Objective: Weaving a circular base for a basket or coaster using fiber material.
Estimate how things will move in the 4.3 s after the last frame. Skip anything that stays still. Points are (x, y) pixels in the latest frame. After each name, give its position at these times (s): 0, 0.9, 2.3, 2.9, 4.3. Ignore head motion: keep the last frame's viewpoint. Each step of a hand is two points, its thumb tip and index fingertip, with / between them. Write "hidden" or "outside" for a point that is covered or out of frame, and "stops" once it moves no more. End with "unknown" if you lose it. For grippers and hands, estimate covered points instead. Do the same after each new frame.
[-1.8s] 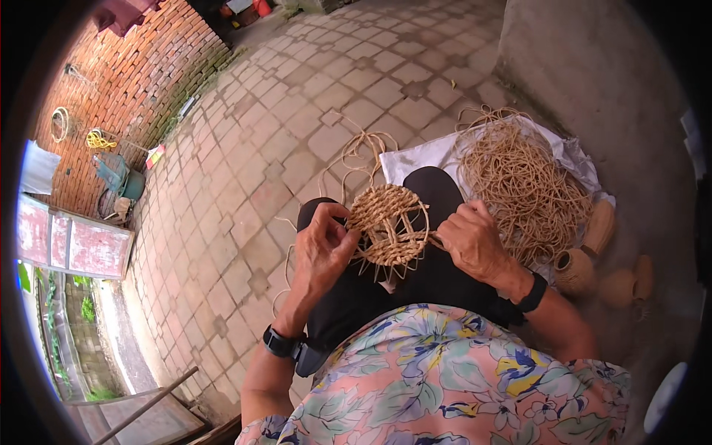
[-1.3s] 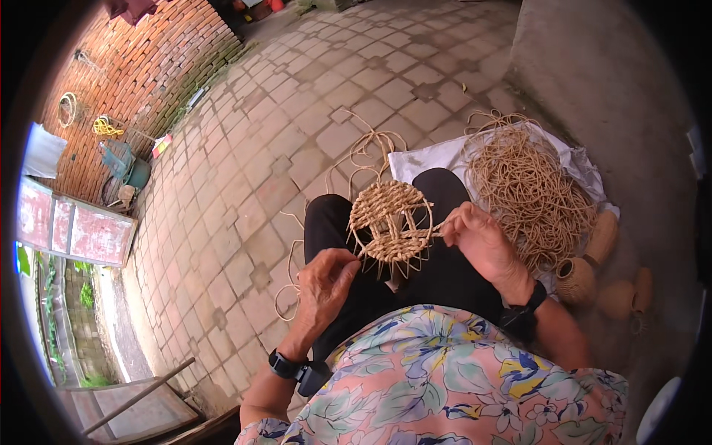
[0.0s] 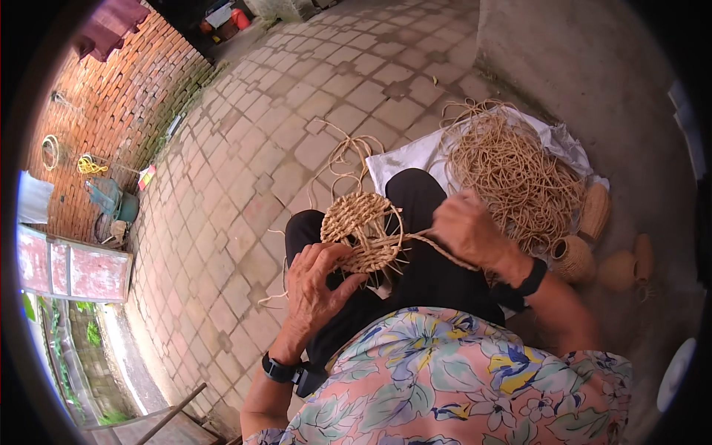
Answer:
twisted tan fiber weaving cord: (434, 243) (438, 228) (450, 226) (413, 240) (409, 207)
left hand: (361, 277)/(346, 251) (365, 277)/(347, 256) (363, 278)/(343, 251) (385, 271)/(377, 240) (387, 249)/(378, 247)
right hand: (436, 231)/(443, 231) (484, 203)/(472, 188) (546, 207)/(551, 203) (424, 256)/(423, 241) (418, 223)/(425, 214)

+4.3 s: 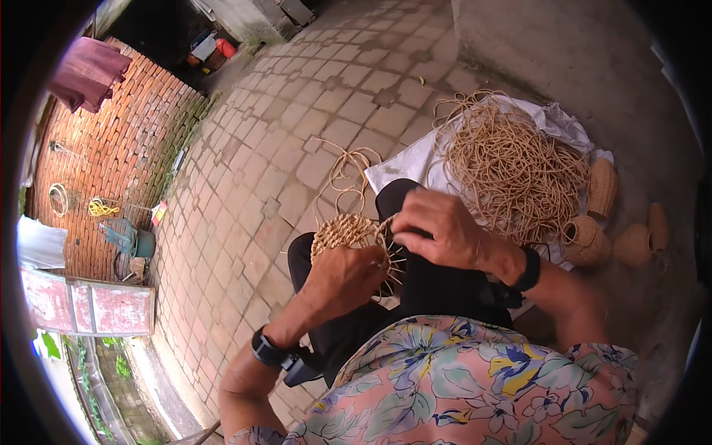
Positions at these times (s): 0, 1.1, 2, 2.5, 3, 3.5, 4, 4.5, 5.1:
round woven fiber basket base on a spoked frame: (349, 249) (349, 254) (343, 251) (350, 252) (345, 251) (345, 246) (343, 250) (341, 254) (337, 259)
twisted tan fiber weaving cord: (388, 222) (437, 242) (421, 231) (402, 194) (360, 224) (372, 230) (372, 234) (317, 273) (300, 278)
left hand: (377, 264)/(369, 263) (391, 263)/(391, 254) (370, 251)/(364, 249) (351, 242)/(348, 239) (343, 223)/(343, 221) (365, 256)/(366, 212) (336, 250)/(330, 219) (295, 271)/(295, 262) (280, 293)/(279, 282)
right hand: (400, 236)/(404, 227) (483, 224)/(486, 234) (466, 224)/(470, 223) (472, 180)/(465, 152) (373, 232)/(371, 229) (376, 232)/(380, 228) (397, 230)/(396, 230) (391, 256)/(377, 248) (370, 232)/(348, 219)

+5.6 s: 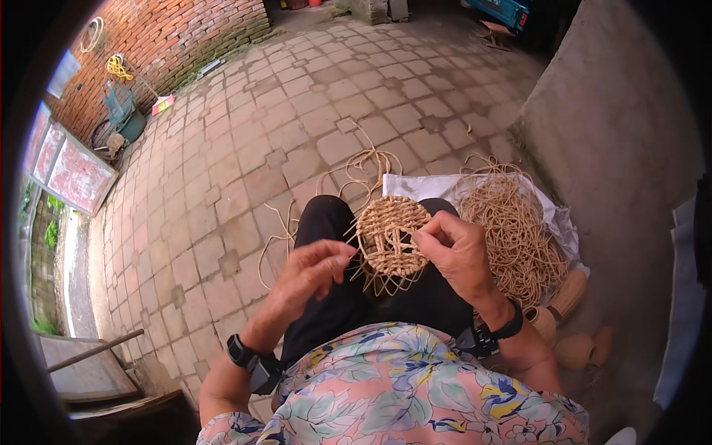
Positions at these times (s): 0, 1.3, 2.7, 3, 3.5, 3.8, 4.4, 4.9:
twisted tan fiber weaving cord: (356, 254) (446, 213) (318, 230) (311, 237) (335, 247) (285, 242) (320, 253) (346, 257)
left hand: (344, 259)/(349, 249) (346, 255)/(346, 236) (238, 235)/(234, 229) (258, 239)/(253, 239) (306, 244)/(306, 240) (194, 238)/(190, 232) (279, 226)/(279, 216) (334, 259)/(329, 260)
right hand: (417, 235)/(424, 240) (353, 253)/(367, 247) (428, 241)/(432, 220) (429, 240)/(434, 220) (426, 241)/(431, 220) (427, 242)/(433, 219) (385, 280)/(391, 249) (405, 278)/(408, 245)

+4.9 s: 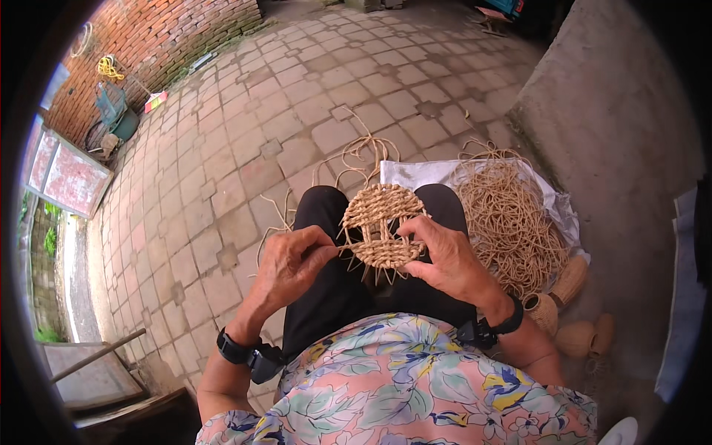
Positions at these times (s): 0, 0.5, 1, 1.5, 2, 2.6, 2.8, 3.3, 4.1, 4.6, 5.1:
round woven fiber basket base on a spoked frame: (385, 226) (392, 226) (393, 220) (396, 240) (398, 241) (398, 239) (399, 238) (396, 236) (412, 235) (393, 237) (394, 237)
twisted tan fiber weaving cord: (344, 247) (350, 248) (306, 262) (306, 264) (353, 255) (443, 227) (387, 245) (373, 253) (415, 190) (334, 234) (336, 235)
left hand: (332, 250)/(326, 250) (352, 246)/(346, 252) (361, 239)/(359, 239) (353, 256)/(363, 255) (351, 264)/(363, 256) (358, 267)/(367, 254) (356, 266)/(367, 254) (350, 253)/(358, 249) (374, 229)/(376, 192) (333, 267)/(327, 262) (334, 248)/(329, 245)
right hand: (405, 267)/(408, 233) (424, 269)/(416, 231) (386, 233)/(384, 227) (370, 255)/(365, 247) (391, 265)/(383, 249) (485, 198)/(481, 195) (424, 229)/(423, 221) (412, 246)/(419, 242) (442, 200)/(446, 198) (395, 245)/(399, 241) (431, 223)/(440, 204)

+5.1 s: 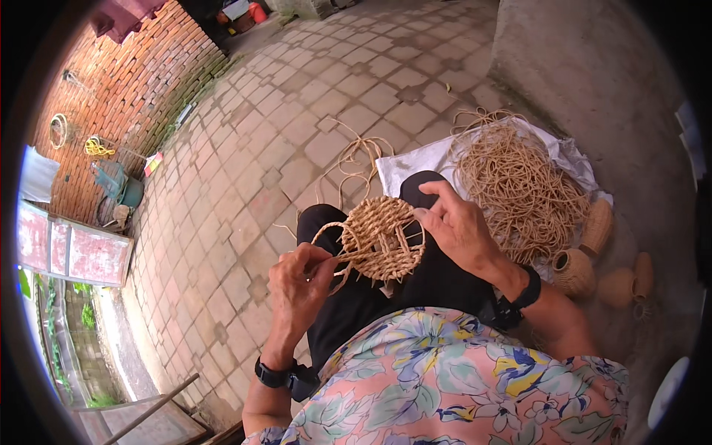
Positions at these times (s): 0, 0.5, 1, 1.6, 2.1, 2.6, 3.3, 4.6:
twisted tan fiber weaving cord: (332, 249) (333, 252) (397, 227) (439, 208) (412, 222) (422, 232) (437, 235) (427, 226)
left hand: (330, 263)/(325, 261) (323, 263)/(318, 258) (380, 239)/(383, 236) (420, 221)/(415, 215) (383, 242)/(382, 237) (403, 239)/(410, 231) (349, 254)/(337, 241) (373, 280)/(349, 246)
right hand: (415, 214)/(421, 193) (441, 197)/(401, 203) (444, 201)/(400, 204) (447, 206)/(448, 209) (416, 234)/(422, 229) (424, 241)/(426, 234) (485, 216)/(484, 207) (429, 239)/(438, 231)

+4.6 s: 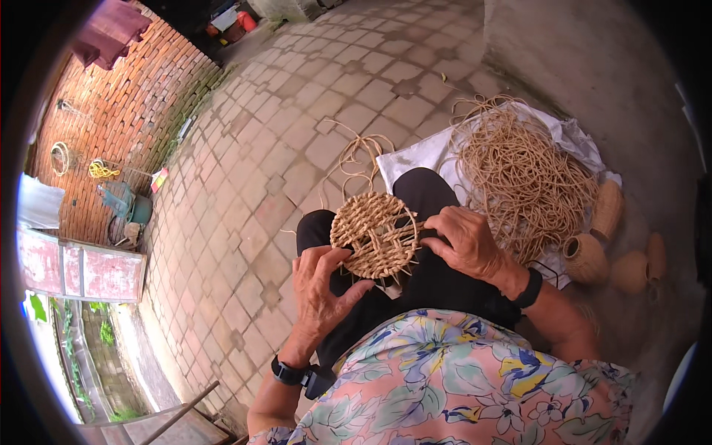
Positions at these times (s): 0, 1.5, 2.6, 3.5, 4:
round woven fiber basket base on a spoked frame: (374, 235) (370, 235) (362, 237) (364, 240) (357, 238)
twisted tan fiber weaving cord: (422, 227) (447, 234) (403, 239) (394, 226) (415, 213)
left hand: (371, 285)/(345, 253) (384, 280)/(366, 243) (402, 262)/(390, 243) (365, 232)/(363, 221) (385, 258)/(393, 208)
right hand: (426, 240)/(434, 231) (487, 194)/(487, 183) (408, 248)/(416, 246) (413, 225)/(416, 221) (435, 238)/(430, 219)

